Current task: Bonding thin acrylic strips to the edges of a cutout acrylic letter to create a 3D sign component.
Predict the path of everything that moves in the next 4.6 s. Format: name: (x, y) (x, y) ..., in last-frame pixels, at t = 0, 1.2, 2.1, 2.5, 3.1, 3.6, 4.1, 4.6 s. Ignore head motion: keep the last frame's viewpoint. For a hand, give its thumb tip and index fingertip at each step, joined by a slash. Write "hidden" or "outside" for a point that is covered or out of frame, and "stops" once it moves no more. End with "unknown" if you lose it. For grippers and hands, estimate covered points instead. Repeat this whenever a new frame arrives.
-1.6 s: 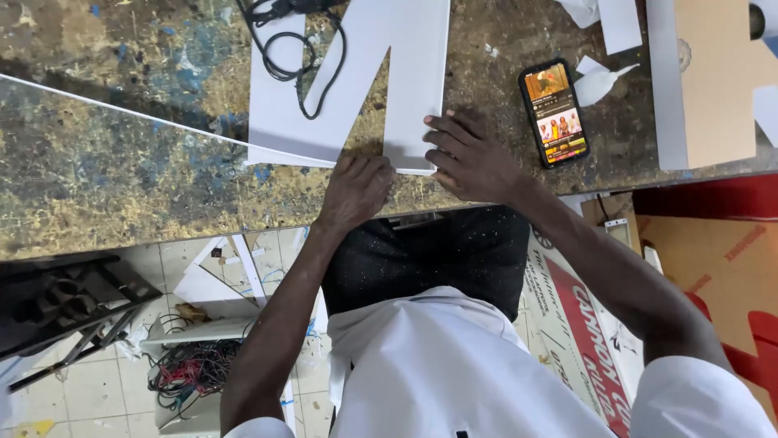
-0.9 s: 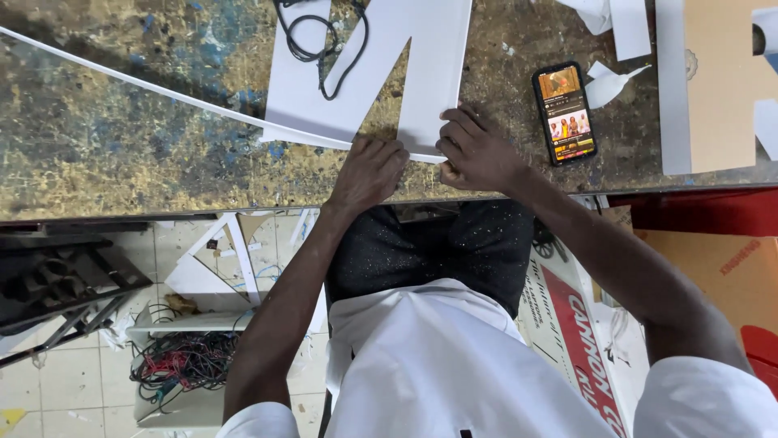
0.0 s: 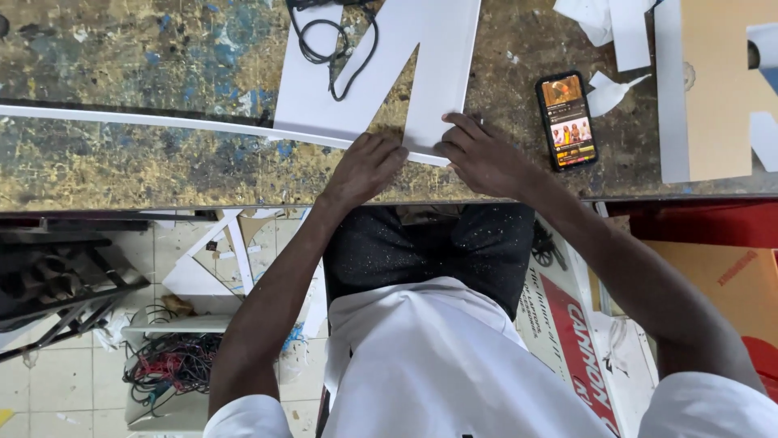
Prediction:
small white glue bottle: (609, 96) (609, 96) (609, 96) (609, 96) (579, 91) (479, 99) (433, 80) (426, 83)
long thin white acrylic strip: (231, 128) (230, 112) (244, 113) (250, 112) (236, 115) (237, 105) (248, 92) (246, 94)
left hand: (396, 163)/(406, 155) (407, 162)/(401, 161) (411, 160)/(404, 157) (408, 163)/(403, 158) (400, 161)/(393, 166) (401, 168)/(397, 167) (406, 158)/(403, 159) (402, 157)/(404, 159)
right hand: (448, 162)/(445, 151) (452, 167)/(447, 159) (452, 157)/(443, 148) (600, 130)/(622, 122) (579, 103)/(581, 74) (467, 109)/(476, 96) (420, 93)/(419, 73) (414, 100)/(413, 81)

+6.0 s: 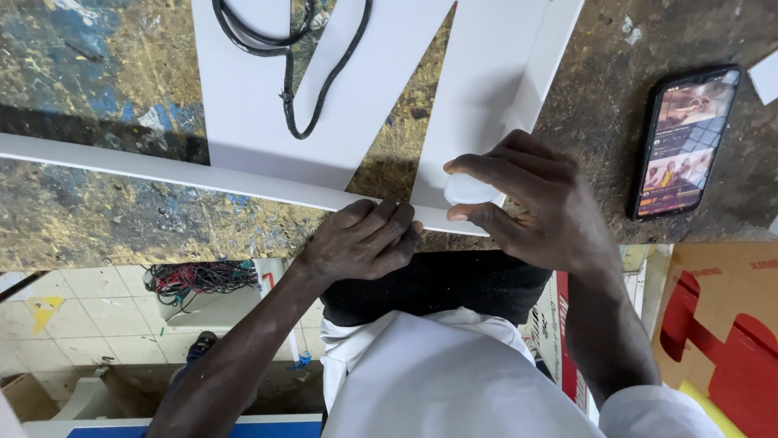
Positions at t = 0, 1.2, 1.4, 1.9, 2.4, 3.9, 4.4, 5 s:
small white glue bottle: (470, 189) (505, 198) (589, 193) (666, 287) (726, 295) (619, 161) stops
long thin white acrylic strip: (146, 168) (141, 177) (144, 185) (157, 217) (157, 227) (146, 277) (145, 245) (124, 239)
left hand: (417, 230)/(409, 233) (407, 231)/(417, 226) (415, 237)/(412, 233) (418, 225)/(410, 226) (410, 220)/(409, 227) (421, 236)/(408, 237) (418, 256)/(414, 256) (402, 237)/(427, 228)
right hand: (453, 208)/(453, 168) (474, 203)/(508, 175) (605, 198)/(625, 179) (626, 277)/(653, 272) (695, 284)/(734, 260) (441, 284)/(459, 262) (491, 244)/(463, 212) (436, 245)/(414, 214)

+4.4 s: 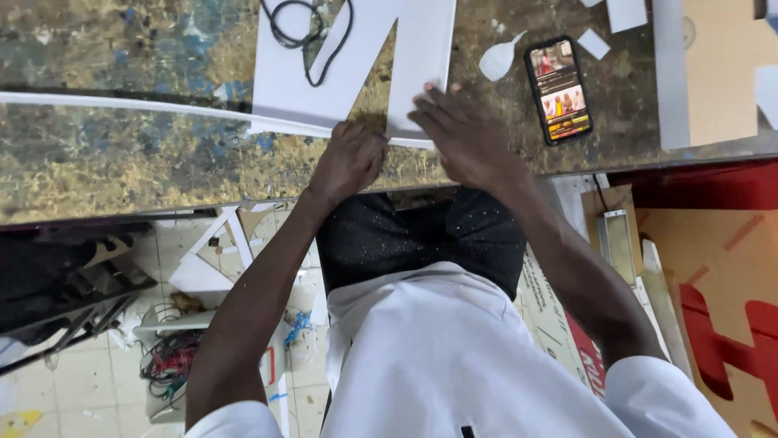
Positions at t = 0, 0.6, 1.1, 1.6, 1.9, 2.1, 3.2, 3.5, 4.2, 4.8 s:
left hand: (387, 147)/(384, 147) (378, 154)/(390, 121) (393, 150)/(389, 131) (397, 148)/(393, 131) (394, 146)/(393, 128) (393, 146)/(394, 129) (388, 147)/(385, 145) stops
right hand: (443, 153)/(414, 116) (402, 154)/(379, 107) (447, 110)/(432, 99) (438, 126)/(422, 102) (432, 140)/(412, 124) (427, 139)/(410, 126) (429, 139)/(412, 124) (430, 139)/(412, 124) (403, 137)/(406, 128) (409, 143)/(409, 140)

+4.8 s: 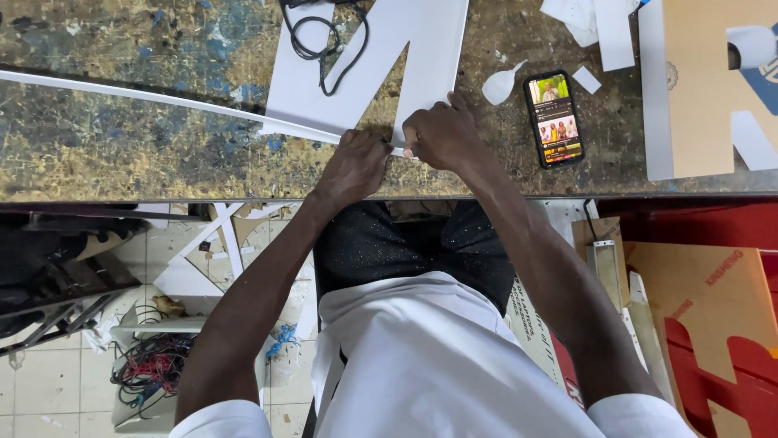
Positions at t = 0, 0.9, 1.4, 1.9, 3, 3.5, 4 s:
black corded hair straightener: outside outside outside outside outside (475, 72) (501, 70)
long thin white acrylic strip: (221, 108) (220, 108) (229, 99) (218, 102) (214, 100) (215, 98) (247, 123)
white acrylic letter N cutout: (367, 58) (367, 58) (367, 58) (367, 58) (367, 58) (367, 58) (381, 50)
left hand: (393, 158)/(391, 154) (393, 159)/(388, 156) (390, 156)/(385, 155) (388, 161)/(383, 159) (384, 157)/(386, 155) (387, 162)/(389, 153) (414, 142)/(430, 130)
right hand: (412, 152)/(413, 150) (491, 106)/(517, 89) (520, 50)/(533, 56) (430, 117)/(422, 111) outside (454, 104)/(461, 56) (475, 101)/(485, 56)

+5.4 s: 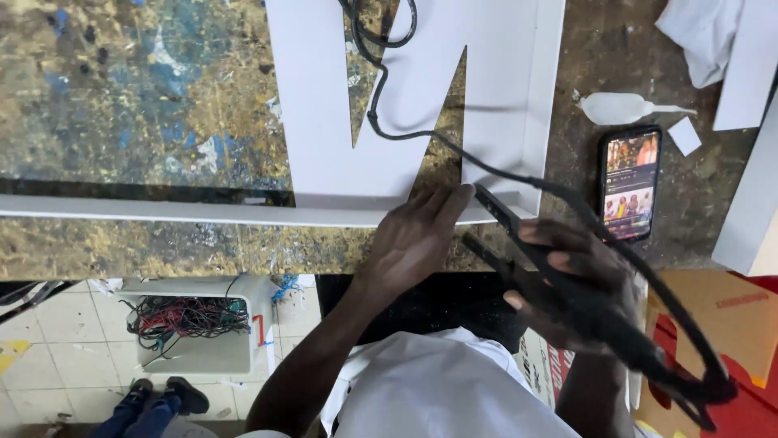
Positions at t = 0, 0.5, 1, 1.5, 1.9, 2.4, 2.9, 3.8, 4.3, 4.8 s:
black corded hair straightener: (571, 296) (557, 297) (552, 290) (550, 296) (551, 297) (551, 299) (560, 279) (564, 355) (561, 356) (555, 360)
long thin white acrylic strip: (225, 214) (228, 213) (226, 211) (227, 212) (228, 213) (227, 213) (227, 219) (236, 239) (234, 234) (232, 232)
left hand: (440, 223)/(468, 187) (447, 221)/(475, 187) (451, 217)/(473, 188) (455, 217)/(474, 191) (453, 219)/(474, 192) (453, 219)/(472, 200) (457, 216)/(470, 199) (463, 219)/(468, 196) (460, 217)/(465, 195) (459, 214)/(462, 203)
right hand: (514, 300)/(554, 260) (500, 304)/(535, 262) (495, 297)/(534, 254) (493, 304)/(531, 257) (492, 310)/(526, 256) (488, 314)/(519, 253) (503, 299)/(507, 272) (510, 342)/(546, 278) (514, 341)/(541, 285) (512, 341)/(534, 290)

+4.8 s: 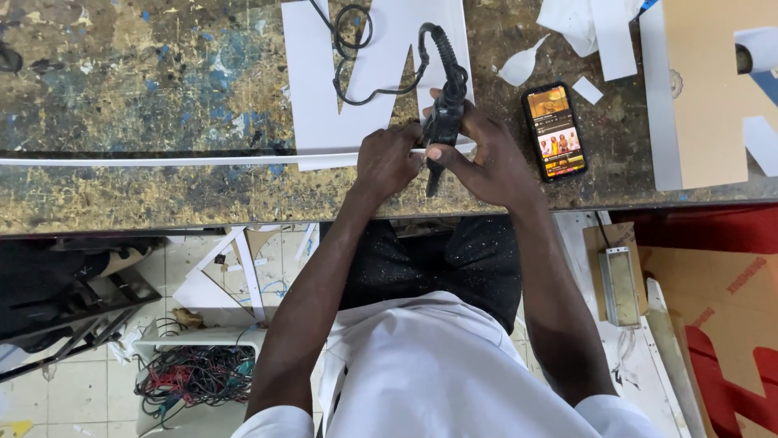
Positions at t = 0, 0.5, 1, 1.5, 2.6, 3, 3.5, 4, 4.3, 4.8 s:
long thin white acrylic strip: (243, 159) (242, 160) (241, 160) (241, 159) (240, 161) (244, 161) (245, 162) (249, 157) (257, 153) (259, 147)
right hand: (427, 146)/(428, 92) (429, 149)/(427, 98) (430, 148)/(440, 97) (431, 146)/(445, 93) (433, 141)/(441, 92) (431, 144)/(443, 95) (433, 145)/(445, 96) (435, 143)/(440, 93) (437, 143)/(437, 102) (438, 141)/(438, 104)

